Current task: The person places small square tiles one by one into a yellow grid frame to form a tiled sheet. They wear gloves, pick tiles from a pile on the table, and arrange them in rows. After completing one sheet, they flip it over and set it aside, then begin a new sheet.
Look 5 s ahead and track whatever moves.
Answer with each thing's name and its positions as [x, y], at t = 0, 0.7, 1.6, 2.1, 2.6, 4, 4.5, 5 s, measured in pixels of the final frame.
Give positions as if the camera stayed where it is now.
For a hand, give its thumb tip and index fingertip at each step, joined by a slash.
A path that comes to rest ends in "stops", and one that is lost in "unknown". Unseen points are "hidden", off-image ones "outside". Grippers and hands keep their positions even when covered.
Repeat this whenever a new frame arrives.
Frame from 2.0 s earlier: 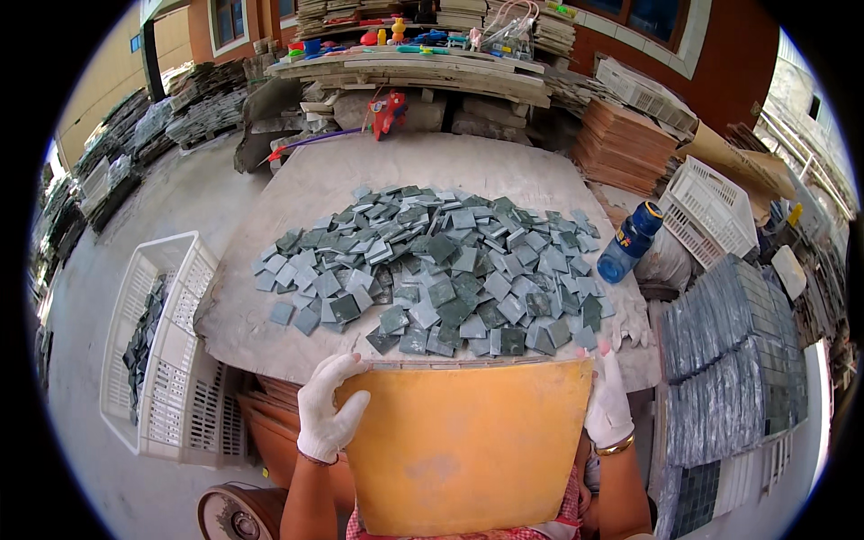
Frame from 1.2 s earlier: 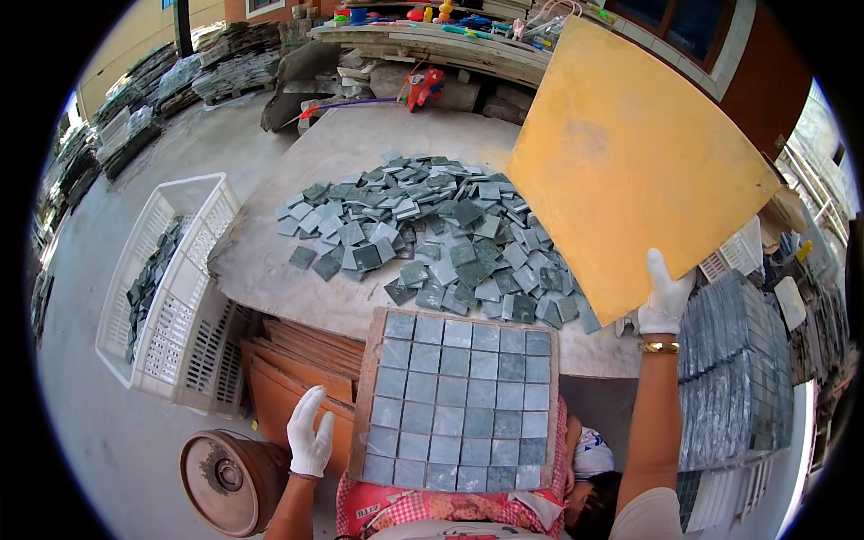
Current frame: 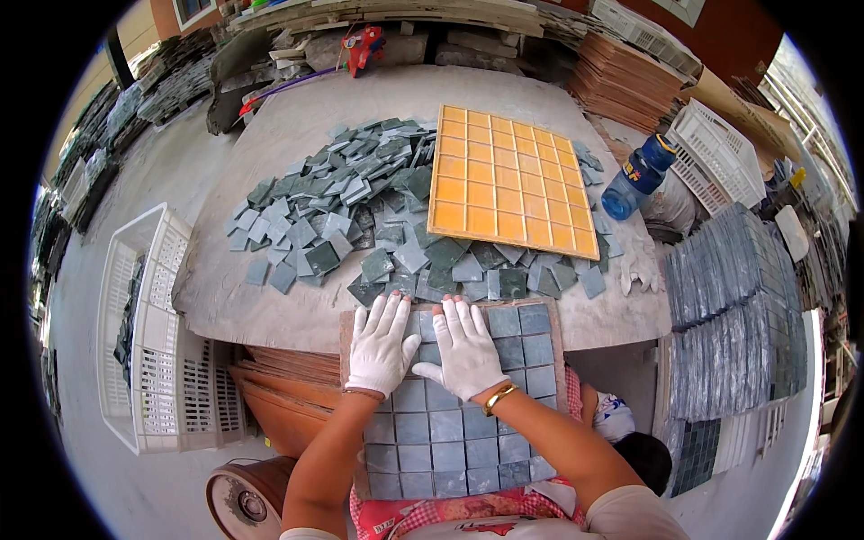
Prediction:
left hand: [415, 338]/[404, 298] [402, 340]/[379, 300] [480, 383]/[458, 331] [461, 408]/[439, 354] [430, 390]/[404, 340] [457, 434]/[450, 390] [425, 441]/[402, 398] [382, 438]/[361, 402]
right hand: [418, 368]/[439, 310] [453, 375]/[472, 320] [487, 359]/[503, 309] [478, 358]/[492, 307] [464, 423]/[471, 365] [485, 442]/[508, 386] [446, 479]/[446, 421] [455, 463]/[457, 416]

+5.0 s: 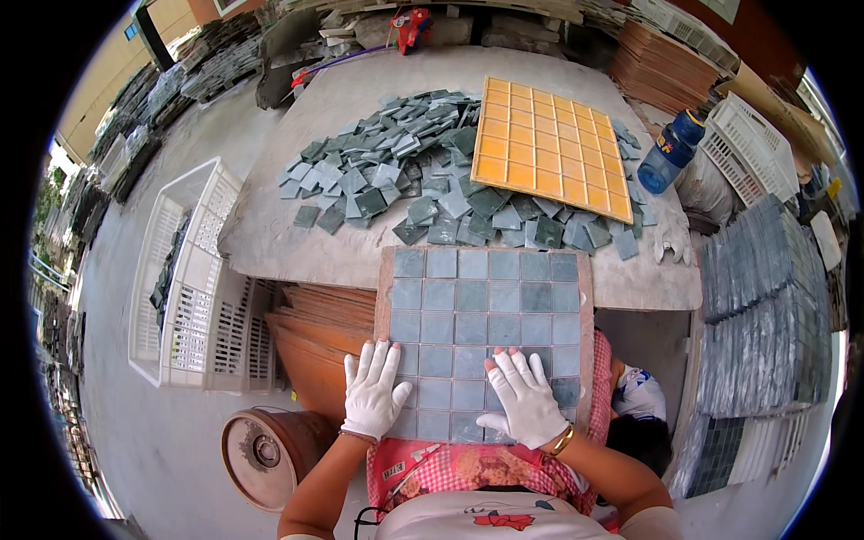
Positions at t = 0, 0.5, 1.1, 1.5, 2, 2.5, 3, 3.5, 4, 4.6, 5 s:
left hand: [409, 386]/[393, 347] [488, 447]/[484, 392] [509, 449]/[521, 395] [530, 416]/[536, 369] [534, 409]/[537, 361] [545, 444]/[563, 398] [374, 365]/[344, 338] [493, 305]/[479, 262] [424, 292]/[399, 255] [390, 287]/[409, 298] [407, 259]/[412, 266]
right hand: [479, 416]/[487, 365] [497, 442]/[498, 386] [557, 412]/[574, 368] [539, 418]/[559, 370] [561, 428]/[598, 377] [578, 398]/[601, 364] [579, 386]/[588, 372] [575, 379]/[590, 381] [572, 383]/[585, 376] [593, 363]/[595, 380] [587, 363]/[595, 376]

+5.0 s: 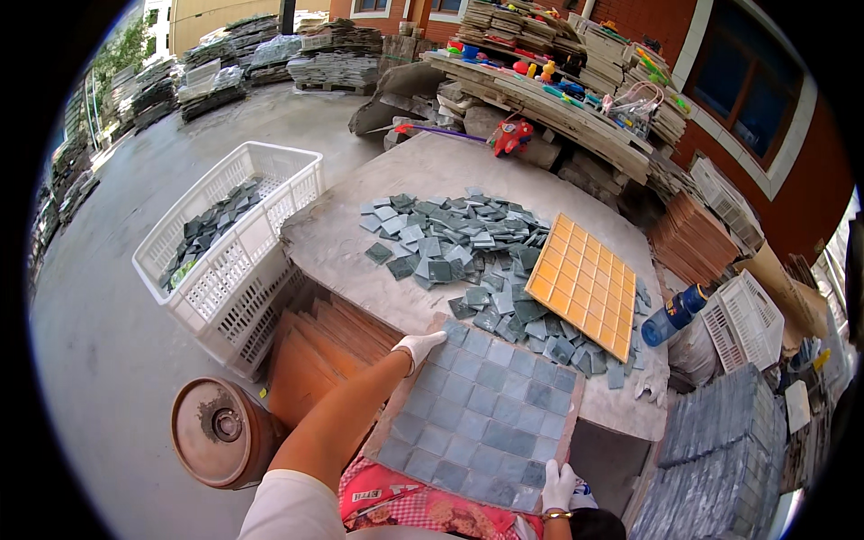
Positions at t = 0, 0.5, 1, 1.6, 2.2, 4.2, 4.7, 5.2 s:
board with gray tiled sheet: [482, 416] [480, 413] [333, 413] [240, 449] [226, 453] hidden hidden hidden
left hand: [439, 328]/[435, 335] [417, 391]/[426, 401] [258, 462]/[278, 455] [207, 490]/[216, 490] [199, 504]/[204, 489] [470, 453]/[473, 444] [538, 475]/[559, 457] [489, 462]/[485, 468]
right hand: [552, 462]/[555, 476] [558, 462]/[560, 473] [450, 396]/[448, 382] [485, 400]/[485, 398] [511, 396]/[508, 400] [566, 464]/[564, 461] [541, 486]/[546, 490] [555, 521]/[552, 521]

